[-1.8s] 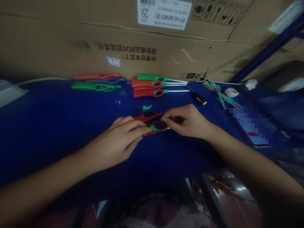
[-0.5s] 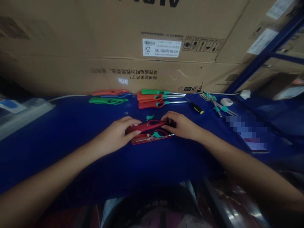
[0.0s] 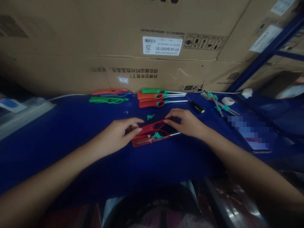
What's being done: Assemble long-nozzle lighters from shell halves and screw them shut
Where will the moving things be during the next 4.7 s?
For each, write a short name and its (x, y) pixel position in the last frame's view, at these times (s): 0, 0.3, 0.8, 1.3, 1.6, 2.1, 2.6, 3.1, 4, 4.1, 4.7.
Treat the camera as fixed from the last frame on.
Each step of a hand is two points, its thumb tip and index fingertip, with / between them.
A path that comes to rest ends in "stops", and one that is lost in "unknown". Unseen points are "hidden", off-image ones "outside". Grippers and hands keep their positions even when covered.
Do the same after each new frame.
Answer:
red lighter shell half: (149, 127) (149, 124) (153, 132) (153, 138) (153, 139) (152, 132) (152, 133) (151, 126) (149, 123) (149, 130) (149, 138)
red lighter body with long metal nozzle: (150, 139) (150, 139) (153, 141) (155, 142) (154, 143) (153, 135) (153, 135) (152, 128) (150, 127) (150, 133) (150, 141)
left hand: (144, 129)/(145, 123) (145, 130)/(146, 130) (150, 140)/(148, 134) (149, 146)/(146, 141) (149, 147)/(146, 142) (142, 138)/(144, 132) (145, 138)/(146, 136) (143, 133)/(144, 126) (142, 132)/(144, 123) (144, 136)/(146, 125) (150, 144)/(147, 140)
right hand: (165, 121)/(165, 122) (167, 118)/(166, 119) (164, 136)/(157, 123) (161, 143)/(156, 134) (161, 145)/(156, 135) (163, 136)/(155, 132) (163, 136)/(160, 136) (167, 130)/(164, 128) (163, 128)/(168, 129) (162, 130)/(170, 134) (158, 141)/(152, 136)

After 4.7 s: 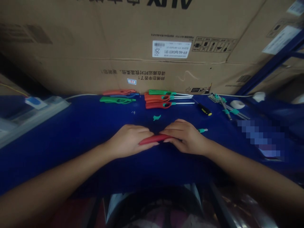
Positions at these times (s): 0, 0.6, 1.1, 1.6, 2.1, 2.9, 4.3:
red lighter shell half: (156, 137) (154, 130) (153, 127) (145, 116) (150, 121) (152, 129) (153, 129)
red lighter body with long metal nozzle: (157, 140) (154, 132) (154, 129) (147, 117) (152, 123) (154, 131) (155, 131)
left hand: (156, 143)/(153, 140) (151, 137)/(149, 133) (151, 135)/(151, 130) (144, 123)/(143, 117) (147, 128)/(146, 124) (152, 137)/(151, 134) (151, 131)/(149, 130)
right hand: (164, 141)/(158, 136) (172, 130)/(171, 129) (168, 129)/(165, 125) (183, 114)/(181, 107) (176, 123)/(173, 120) (174, 129)/(169, 130) (171, 130)/(169, 130)

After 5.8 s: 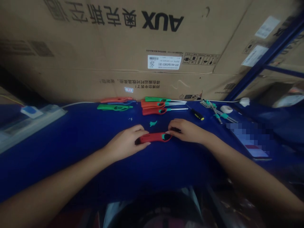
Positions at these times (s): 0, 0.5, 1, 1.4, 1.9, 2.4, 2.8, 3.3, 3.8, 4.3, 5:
black and yellow screwdriver: (197, 115) (197, 115) (195, 112) (196, 112) (206, 99) (178, 103) (143, 111) (140, 111) (155, 108) (172, 112) (170, 116)
left hand: (149, 143)/(151, 135) (146, 141)/(147, 136) (143, 139)/(144, 134) (142, 138)/(143, 134) (143, 141)/(146, 136) (146, 145)/(150, 140) (147, 145)/(151, 141) (148, 146)/(150, 141) (149, 145)/(151, 139) (145, 127)/(150, 128) (144, 130)/(150, 131)
right hand: (167, 132)/(169, 134) (172, 121)/(173, 122) (194, 115)/(196, 111) (195, 113)/(197, 111) (200, 98)/(203, 97) (180, 98)/(180, 99) (143, 113)/(144, 110) (143, 111)/(145, 108) (162, 102)/(162, 102) (180, 105)/(177, 108) (178, 108)/(175, 110)

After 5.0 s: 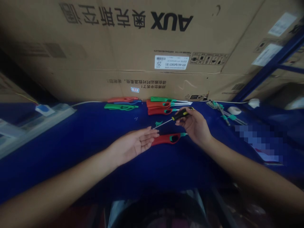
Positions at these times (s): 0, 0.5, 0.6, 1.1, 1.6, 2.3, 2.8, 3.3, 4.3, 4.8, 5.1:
black and yellow screwdriver: (178, 116) (178, 117) (178, 118) (182, 118) (183, 118) (170, 109) (173, 114) (170, 121) (167, 123) (166, 122) (166, 121)
left hand: (150, 129)/(156, 131) (154, 131)/(156, 131) (155, 132)/(156, 131) (160, 141)/(160, 141) (160, 141)/(160, 141) (161, 140)/(159, 142) (157, 147)/(158, 132) (158, 146)/(160, 138) (157, 148)/(160, 139) stops
right hand: (186, 109)/(182, 111) (185, 110)/(180, 112) (186, 109)/(181, 112) (188, 106)/(185, 111) (188, 106)/(187, 111) (165, 122)/(168, 91) (167, 122)/(172, 100) (165, 129)/(167, 109) (163, 132)/(160, 111) (166, 131)/(160, 108) (166, 130)/(160, 107)

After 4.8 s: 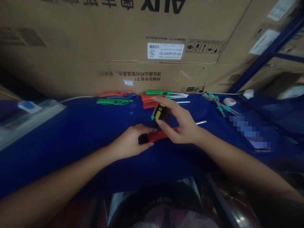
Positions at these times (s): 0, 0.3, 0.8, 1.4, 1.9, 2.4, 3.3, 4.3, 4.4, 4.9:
black and yellow screwdriver: (160, 114) (159, 113) (159, 114) (162, 117) (162, 121) (161, 123) (159, 116) (162, 118) (160, 116) (159, 117)
right hand: (160, 124)/(153, 100) (161, 123)/(153, 98) (161, 118)/(150, 101) (158, 123)/(152, 106) (163, 118)/(156, 106) (162, 123)/(151, 112) (163, 119)/(151, 105) (160, 122)/(153, 105) (162, 120)/(151, 100) (162, 119)/(153, 105)

